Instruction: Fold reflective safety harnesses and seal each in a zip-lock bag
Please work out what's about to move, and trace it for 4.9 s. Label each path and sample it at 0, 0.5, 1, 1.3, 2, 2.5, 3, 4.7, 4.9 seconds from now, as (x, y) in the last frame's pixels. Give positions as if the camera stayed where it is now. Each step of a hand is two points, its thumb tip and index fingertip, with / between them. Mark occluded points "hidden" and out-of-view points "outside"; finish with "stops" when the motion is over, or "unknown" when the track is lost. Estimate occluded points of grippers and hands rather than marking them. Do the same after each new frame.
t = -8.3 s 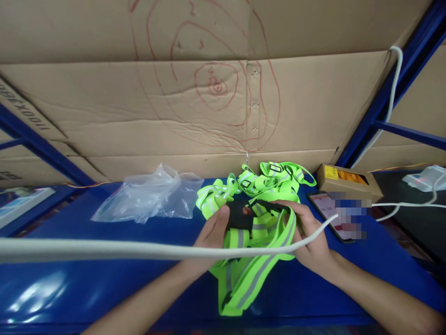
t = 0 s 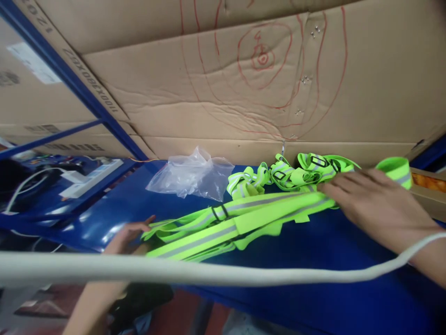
neon green reflective harness: (247, 219) (259, 215) (267, 226) (269, 230) (280, 227) (299, 222) (312, 234) (314, 252) (307, 257)
left hand: (154, 240)/(146, 232) (192, 252)/(191, 244) (185, 272)/(189, 257) (184, 289)/(195, 257) (257, 316)/(262, 308) (250, 269)/(287, 257) outside/(354, 281) (305, 300)/(324, 302) (290, 197)/(319, 188)
right hand: (340, 195)/(324, 195) (337, 179)/(318, 169) (238, 324)/(238, 280) outside/(243, 277) outside/(265, 286) (342, 313)/(290, 284) (369, 320)/(341, 309) outside (376, 326)/outside

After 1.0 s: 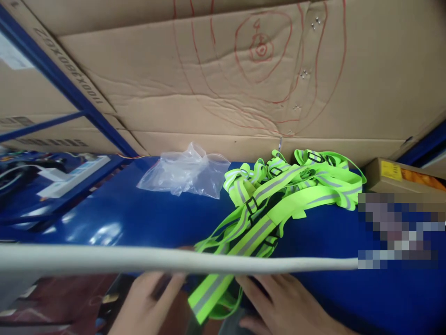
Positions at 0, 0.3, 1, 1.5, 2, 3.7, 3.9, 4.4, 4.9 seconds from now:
neon green reflective harness: (265, 221) (267, 225) (279, 222) (298, 216) (310, 228) (312, 245) (305, 250) (309, 250) (307, 248)
neon green reflective harness: (242, 182) (242, 182) (242, 182) (242, 182) (242, 182) (242, 182) (242, 182) (233, 179) (226, 187)
neon green reflective harness: (277, 166) (277, 166) (277, 166) (277, 166) (277, 166) (277, 166) (277, 166) (252, 167) (241, 168)
left hand: (182, 271)/(186, 256) (181, 288)/(192, 255) (257, 310)/(262, 302) (250, 264)/(287, 251) (313, 334)/(352, 271) (306, 292)/(324, 293) (289, 192)/(316, 182) (257, 194)/(275, 178) (275, 191)/(284, 172)
right hand: (238, 320)/(237, 276) outside/(243, 272) (296, 334)/(265, 281) (340, 302)/(290, 277) (366, 307)/(339, 299) (374, 323)/outside (370, 312)/(383, 320) (376, 294)/(388, 312) (370, 291)/(385, 310)

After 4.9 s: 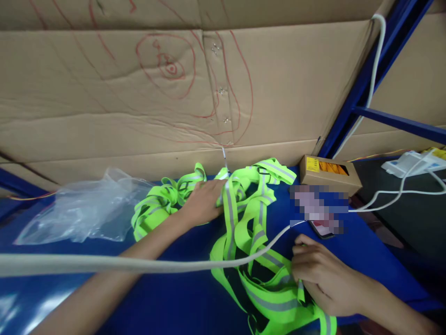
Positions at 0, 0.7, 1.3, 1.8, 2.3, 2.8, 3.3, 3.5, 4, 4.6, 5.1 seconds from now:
neon green reflective harness: (252, 256) (252, 254) (253, 259) (251, 256) (252, 258) (258, 257) (276, 243) (270, 236) (267, 237) (266, 238) (271, 243)
neon green reflective harness: (183, 188) (170, 208) (166, 194) hidden hidden hidden hidden hidden hidden hidden hidden
neon green reflective harness: (268, 173) (268, 173) (270, 163) (187, 186) (170, 186) (175, 188) stops
left hand: (224, 203)/(231, 183) (204, 177)/(212, 158) (262, 173)/(273, 153) (185, 184)/(182, 164) (213, 191)/(215, 178) (224, 313)/(268, 267) (251, 206)/(260, 207) (251, 194)/(256, 196) (240, 192)/(246, 190) (250, 281)/(298, 257) (273, 234)/(281, 235)
right hand: (301, 282)/(311, 296) (302, 277)/(312, 292) (303, 278)/(306, 290) (303, 277)/(307, 290) (302, 275)/(307, 290) (305, 273)/(309, 291) (318, 291)/(309, 301) (298, 296)/(290, 296) (307, 316)/(291, 313) (286, 312)/(289, 314) (289, 309)/(284, 313)

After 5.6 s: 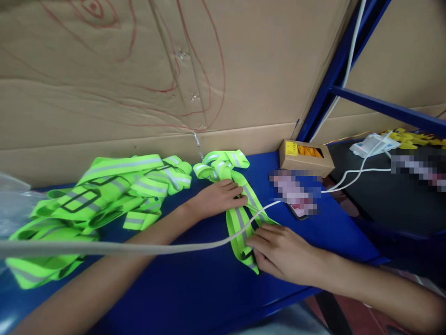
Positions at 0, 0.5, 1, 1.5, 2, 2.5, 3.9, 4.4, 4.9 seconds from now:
neon green reflective harness: (238, 212) (233, 207) (243, 212) (235, 209) (236, 208) (232, 208) (230, 212) (228, 219) (225, 231)
left hand: (238, 197)/(243, 200) (221, 238)/(260, 225) (253, 226)/(272, 216) (225, 255)/(256, 217) (252, 231)/(268, 217) (254, 247)/(270, 228) (250, 229)/(263, 216) (248, 221)/(260, 214) (246, 216)/(243, 213)
right hand: (257, 252)/(254, 253) (257, 263)/(244, 256) (262, 290)/(251, 265) (261, 282)/(245, 262) (257, 288)/(243, 272) (246, 265)/(236, 255) (245, 283)/(234, 240) (245, 284)/(234, 246) (244, 276)/(236, 268)

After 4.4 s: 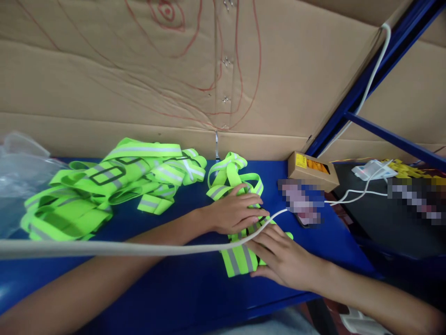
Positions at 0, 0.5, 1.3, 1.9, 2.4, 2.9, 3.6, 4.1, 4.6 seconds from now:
neon green reflective harness: (238, 216) (235, 227) (235, 225) (236, 232) (235, 234) (231, 237) (228, 224) (224, 221) (223, 220)
left hand: (258, 221)/(268, 216) (255, 216)/(251, 213) (248, 207)/(250, 202) (244, 207)/(246, 202) (247, 207)/(247, 202) (245, 212)/(248, 206) (241, 203)/(246, 201) (240, 202)/(243, 198) (237, 179)/(242, 187)
right hand: (250, 280)/(242, 243) (256, 269)/(246, 262) (245, 279)/(235, 247) (236, 246)/(231, 228) (247, 273)/(235, 236) (236, 230)/(230, 226) (239, 241)/(224, 227) (227, 224)/(218, 210) (224, 243)/(220, 203)

